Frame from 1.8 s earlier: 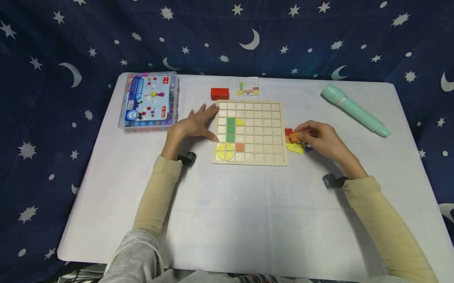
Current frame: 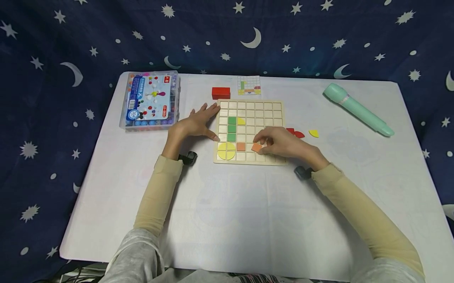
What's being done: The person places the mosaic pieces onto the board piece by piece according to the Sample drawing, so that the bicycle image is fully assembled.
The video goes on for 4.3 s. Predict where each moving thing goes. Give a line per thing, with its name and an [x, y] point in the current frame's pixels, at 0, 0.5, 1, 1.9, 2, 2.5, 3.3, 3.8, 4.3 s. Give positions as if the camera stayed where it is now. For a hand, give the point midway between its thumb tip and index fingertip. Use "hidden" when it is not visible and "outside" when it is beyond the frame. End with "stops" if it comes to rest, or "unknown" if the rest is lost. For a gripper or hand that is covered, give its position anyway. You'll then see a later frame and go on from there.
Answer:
orange square tile: [291, 139] [291, 139] [291, 139] [291, 139] [291, 139] [291, 139] [292, 140] [290, 138] [275, 139]
right hand: [258, 149] [256, 148] [252, 148] [283, 140] [287, 139] [295, 138] [296, 140] [294, 135] [280, 137]

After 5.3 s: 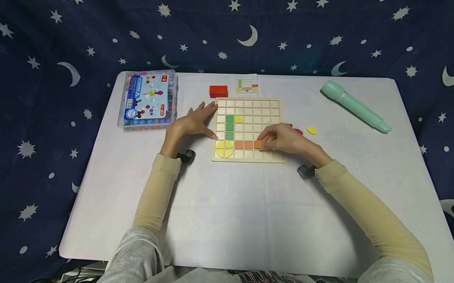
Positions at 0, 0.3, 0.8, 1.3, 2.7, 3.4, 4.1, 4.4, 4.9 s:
red quarter-circle tile: [299, 131] [299, 131] hidden hidden [297, 131] [278, 134] [268, 137] stops
right hand: [262, 145] [262, 146] [267, 143] [288, 133] [298, 133] [283, 131] [269, 134] [268, 136] [275, 131]

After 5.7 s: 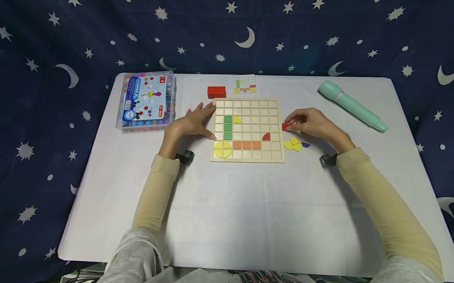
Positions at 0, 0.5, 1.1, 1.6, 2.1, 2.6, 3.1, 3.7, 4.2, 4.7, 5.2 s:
red square tile: [286, 127] [286, 125] [288, 126] [284, 130] [278, 135] stops
right hand: [289, 125] [288, 127] [289, 124] [288, 126] [283, 133] [279, 137] [281, 136] [298, 137] [297, 140] [296, 140] [290, 134]

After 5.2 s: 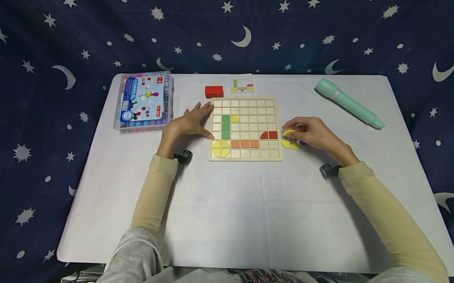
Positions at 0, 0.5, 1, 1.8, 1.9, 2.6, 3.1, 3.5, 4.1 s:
yellow quarter-circle tile: [288, 133] [273, 137] [265, 142] stops
right hand: [287, 132] [276, 135] [268, 141] [267, 143] [268, 142] [289, 141] [290, 144] [289, 145] [290, 140]

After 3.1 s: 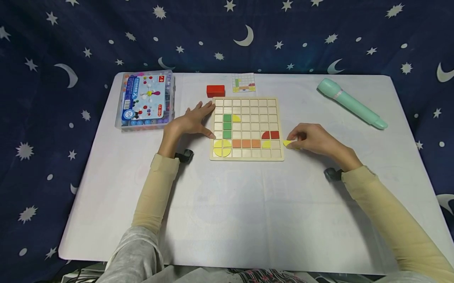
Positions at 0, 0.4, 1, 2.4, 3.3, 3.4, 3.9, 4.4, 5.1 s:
yellow quarter-circle tile: [288, 142] [287, 143] [287, 140] [275, 143] stops
right hand: [292, 144] [291, 145] [291, 140] [276, 142] [275, 143] [275, 144] [279, 142] [294, 143] [300, 147]

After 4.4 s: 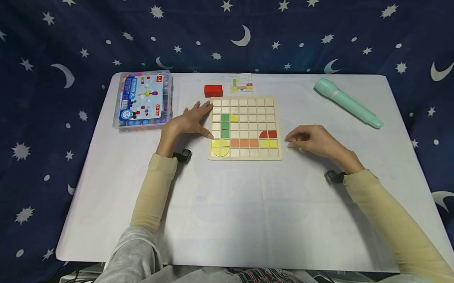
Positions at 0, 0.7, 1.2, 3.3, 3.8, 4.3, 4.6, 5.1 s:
yellow quarter-circle tile: [294, 146] [294, 145] [294, 145] [264, 151] stops
right hand: [291, 142] [298, 146] [297, 146] [267, 151] [269, 151] [283, 141] [293, 134] [310, 127]

